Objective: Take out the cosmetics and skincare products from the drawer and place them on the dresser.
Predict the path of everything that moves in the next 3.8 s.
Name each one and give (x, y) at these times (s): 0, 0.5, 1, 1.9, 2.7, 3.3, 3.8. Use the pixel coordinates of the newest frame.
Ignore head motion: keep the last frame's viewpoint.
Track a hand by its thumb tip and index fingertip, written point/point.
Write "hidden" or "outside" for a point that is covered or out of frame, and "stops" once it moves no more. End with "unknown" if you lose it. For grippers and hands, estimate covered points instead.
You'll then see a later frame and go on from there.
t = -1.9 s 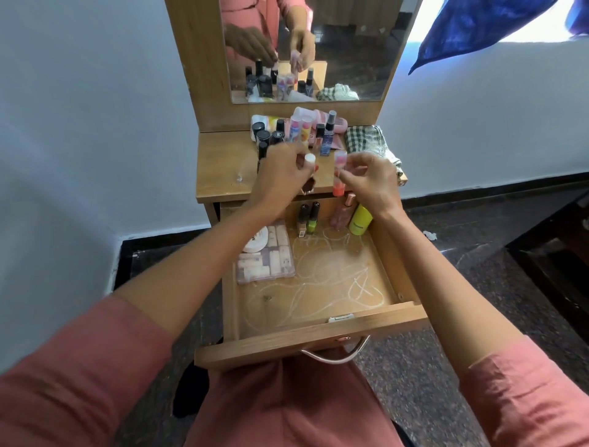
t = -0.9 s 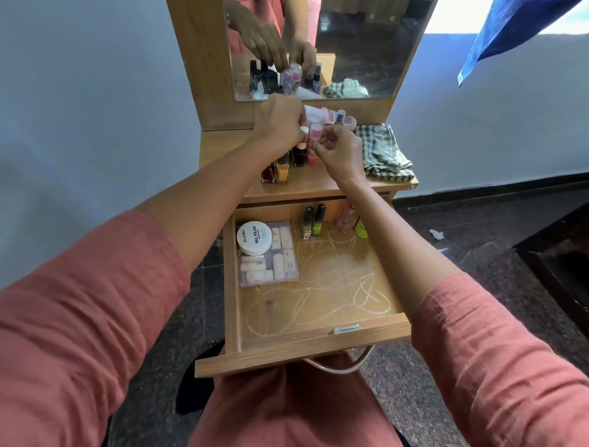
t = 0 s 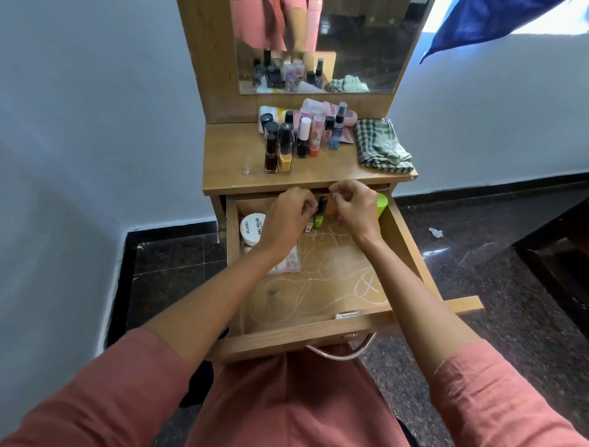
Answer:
beige nail polish with black cap: (308, 227) (312, 205) (316, 213) (301, 152) (300, 144) stops
green nail polish with black cap: (319, 214) (320, 213) (328, 210) (315, 149) (314, 143) stops
left hand: (310, 205)/(314, 203) (312, 211)/(314, 198) (315, 202)/(321, 192) (304, 125)/(306, 114) (332, 160)/(335, 155) (342, 211)/(346, 198) (352, 209)/(347, 207)
right hand: (339, 194)/(332, 189) (321, 208)/(320, 197) (332, 204)/(329, 190) (319, 136)/(316, 121) (371, 174)/(365, 168) (372, 211)/(383, 192) (367, 220)/(375, 199)

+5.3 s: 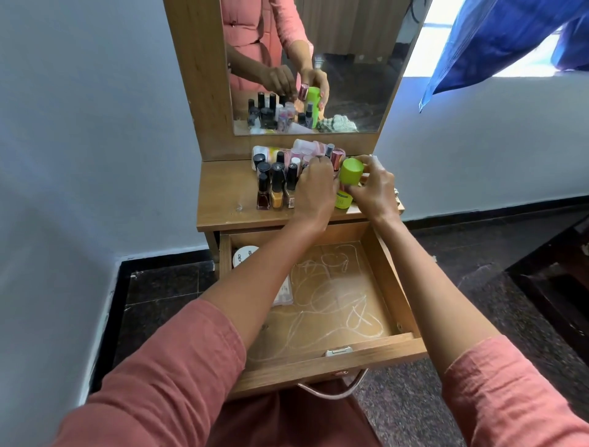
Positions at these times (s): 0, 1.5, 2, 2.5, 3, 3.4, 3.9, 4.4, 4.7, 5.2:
pink perfume bottle: (336, 166) (328, 180) stops
clear plastic box: (283, 290) (283, 290) (256, 279) (261, 279) (268, 282) (277, 284) (292, 291) (294, 286) (279, 273) (222, 230)
round white jar: (244, 256) (244, 256) (245, 262) (245, 262) (254, 267) (262, 264) (282, 271) (281, 265) (265, 249) (207, 207)
left hand: (336, 171)/(327, 164) (271, 271)/(264, 254) (276, 281)/(240, 259) (278, 281)/(240, 258) (278, 277)/(242, 261) (270, 263)/(247, 258) (289, 273)/(271, 269) (282, 262)/(269, 261) (260, 243)/(248, 243) (203, 200)/(196, 208)
right hand: (343, 182)/(355, 160) (302, 285)/(304, 282) (270, 308)/(283, 265) (281, 306)/(281, 265) (291, 307)/(286, 272) (286, 290)/(299, 275) (299, 289)/(314, 284) (306, 283)/(321, 263) (290, 291)/(304, 247) (236, 260)/(252, 203)

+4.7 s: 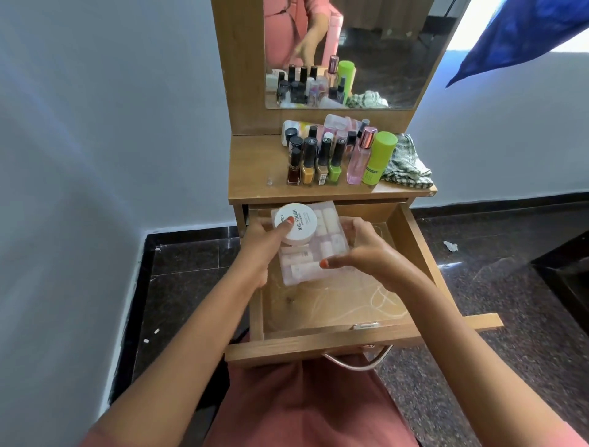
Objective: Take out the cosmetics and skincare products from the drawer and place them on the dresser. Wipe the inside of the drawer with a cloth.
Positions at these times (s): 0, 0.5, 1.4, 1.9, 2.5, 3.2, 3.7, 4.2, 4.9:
clear plastic box: (312, 245) (258, 202) (255, 167) stops
round white jar: (295, 223) (241, 179) (242, 147) stops
checkered cloth: (407, 163) (407, 163) (407, 163) (407, 163) (407, 163) (406, 156) (408, 156) (425, 193) (339, 259)
left hand: (290, 217)/(278, 217) (236, 172)/(229, 180) (235, 148)/(232, 154) (240, 151)/(228, 137) (349, 198)/(356, 190) (410, 185)/(393, 162) (411, 188)/(398, 167) (414, 202)/(407, 194) (327, 252)/(332, 231)
right hand: (320, 265)/(333, 223) (268, 232)/(283, 177) (267, 182)/(264, 175) (281, 184)/(270, 177) (388, 197)/(380, 193) (407, 160)/(423, 174) (410, 163)/(413, 167) (433, 197)/(435, 192) (344, 257)/(338, 241)

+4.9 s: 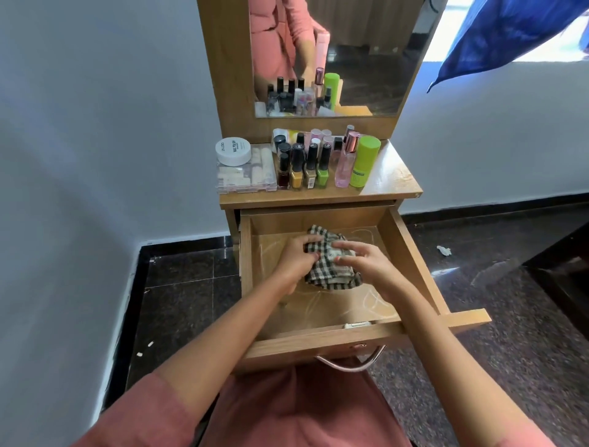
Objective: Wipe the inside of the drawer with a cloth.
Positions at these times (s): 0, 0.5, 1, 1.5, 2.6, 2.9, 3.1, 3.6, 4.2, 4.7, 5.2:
checkered cloth: (329, 260) (307, 265) (302, 260) (341, 245) (281, 264) (283, 288) (284, 281) (277, 251) (360, 245) (357, 256) (360, 245)
left hand: (318, 253)/(322, 233) (288, 248)/(291, 238) (253, 235)/(242, 213) (250, 235)/(242, 214) (247, 237)/(242, 216) (244, 239)/(240, 218) (245, 239)/(240, 219) (247, 240)/(241, 219) stops
right hand: (334, 258)/(329, 243) (313, 267)/(314, 250) (288, 272)/(295, 240) (322, 252)/(334, 227) (265, 280)/(257, 251) (278, 313)/(262, 283) (273, 300)/(260, 272) (260, 258)/(261, 235) (353, 247)/(353, 227) (347, 262)/(348, 239) (347, 251)/(353, 225)

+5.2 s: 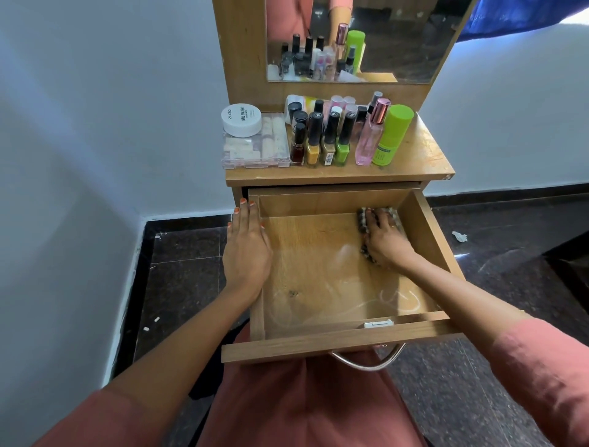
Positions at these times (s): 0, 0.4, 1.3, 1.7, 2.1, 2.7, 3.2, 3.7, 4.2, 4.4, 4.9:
checkered cloth: (377, 230) (386, 237) (336, 276) (310, 297) (382, 288) (296, 297) (291, 287) (289, 259) (289, 302) (290, 303) (380, 296)
right hand: (363, 237)/(370, 209) (377, 241)/(382, 219) (336, 298)/(320, 264) (332, 314)/(290, 309) (407, 301)/(368, 309) (312, 308)/(279, 323) (295, 289)/(275, 289) (293, 283)/(270, 267) (303, 315)/(285, 329) (308, 315)/(284, 329) (405, 303)/(374, 313)

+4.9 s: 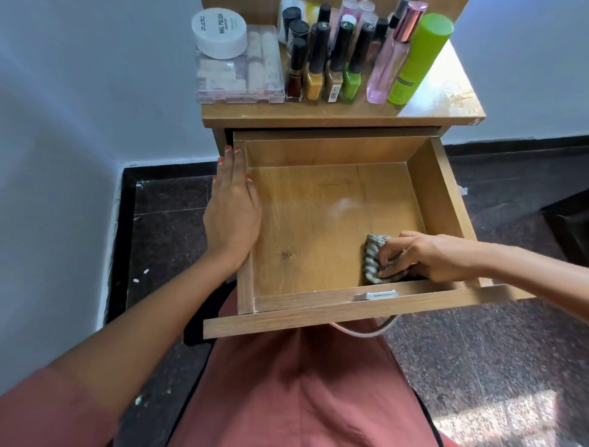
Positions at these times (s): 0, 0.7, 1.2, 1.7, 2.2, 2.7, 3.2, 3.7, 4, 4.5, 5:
checkered cloth: (382, 258) (306, 224) (358, 196) (296, 180) (388, 174) (404, 219) (405, 239) (346, 246) (342, 248) (399, 240) (386, 181)
right hand: (408, 266)/(373, 276) (320, 239)/(296, 226) (349, 203)/(356, 180) (303, 199)/(288, 171) (392, 183)/(387, 172) (399, 212)/(395, 189) (408, 269)/(405, 231) (347, 273)/(342, 239) (353, 270)/(341, 235) (419, 249)/(399, 226) (393, 187)/(390, 169)

